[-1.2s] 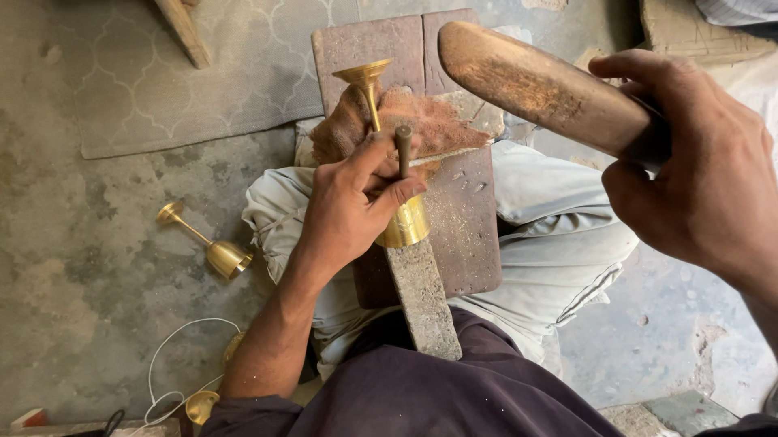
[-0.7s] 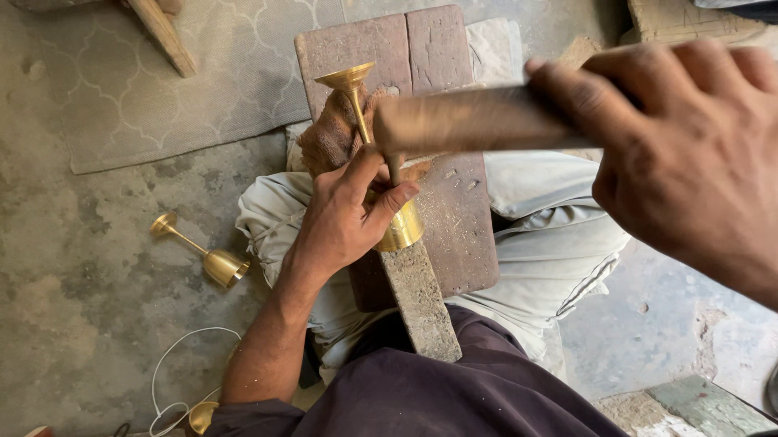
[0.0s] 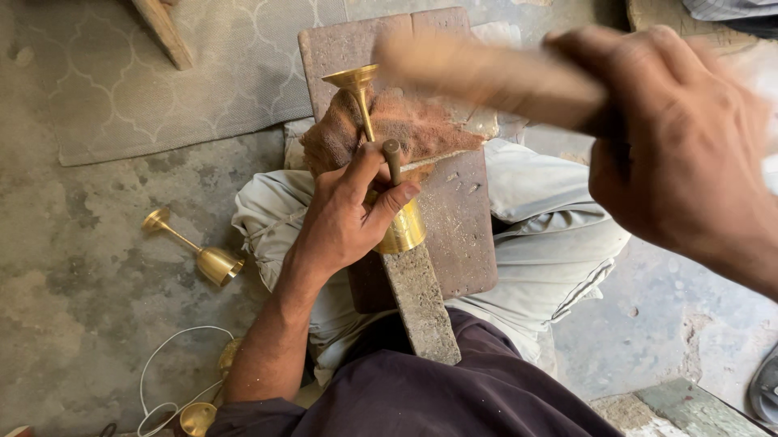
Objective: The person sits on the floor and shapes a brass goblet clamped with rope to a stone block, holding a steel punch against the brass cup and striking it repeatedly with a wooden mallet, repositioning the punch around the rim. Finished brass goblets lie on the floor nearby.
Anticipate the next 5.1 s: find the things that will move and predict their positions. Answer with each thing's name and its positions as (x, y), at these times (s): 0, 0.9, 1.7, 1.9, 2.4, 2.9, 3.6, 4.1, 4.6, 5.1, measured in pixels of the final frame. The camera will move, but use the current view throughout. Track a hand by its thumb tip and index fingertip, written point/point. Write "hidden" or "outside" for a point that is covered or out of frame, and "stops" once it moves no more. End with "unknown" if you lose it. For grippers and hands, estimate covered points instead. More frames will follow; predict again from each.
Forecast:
wooden mallet: (541, 87) (511, 99) (502, 72) (505, 79) (516, 116) (497, 103) (504, 122) (532, 144) (559, 115) (557, 105)
steel punch: (394, 170) (387, 164) (385, 161) (386, 161) (388, 167) (388, 168) (389, 176) (414, 171) (440, 167) (436, 162)
left hand: (414, 189)/(392, 173) (408, 185)/(391, 168) (406, 183)/(398, 159) (407, 183)/(398, 158) (407, 185)/(402, 161) (406, 191)/(399, 167) (407, 194)/(395, 176) (410, 185)/(401, 162) (443, 193)/(426, 168) (443, 188)/(430, 161)
right hand: (616, 123)/(568, 46) (595, 121)/(551, 49) (586, 121)/(543, 46) (581, 119)/(537, 45) (591, 132)/(559, 57) (592, 131)/(564, 67) (574, 125)/(543, 69) (599, 147)/(572, 93) (577, 142)/(573, 100) (558, 143)/(551, 106)

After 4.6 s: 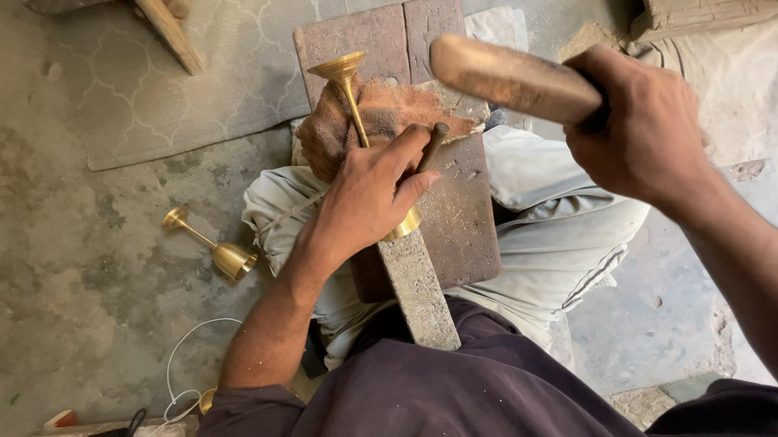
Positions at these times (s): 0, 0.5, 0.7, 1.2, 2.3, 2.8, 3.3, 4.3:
wooden mallet: (553, 92) (552, 83) (577, 68) (579, 61) (562, 79) (566, 78) (536, 85) (477, 124)
steel punch: (430, 152) (426, 147) (424, 147) (423, 148) (420, 156) (419, 159) (420, 162) (419, 169)
left hand: (436, 178)/(417, 154) (434, 172)/(420, 146) (435, 172)/(420, 146) (432, 172)/(418, 149) (431, 177)/(414, 158) (429, 181)/(413, 164) (429, 181)/(411, 165) (428, 190)/(416, 172)
right hand: (573, 119)/(566, 75) (555, 122)/(545, 83) (547, 122)/(539, 86) (548, 124)/(537, 82) (556, 139)/(549, 93) (555, 141)/(550, 96) (515, 145)/(510, 119) (506, 136)/(491, 105)

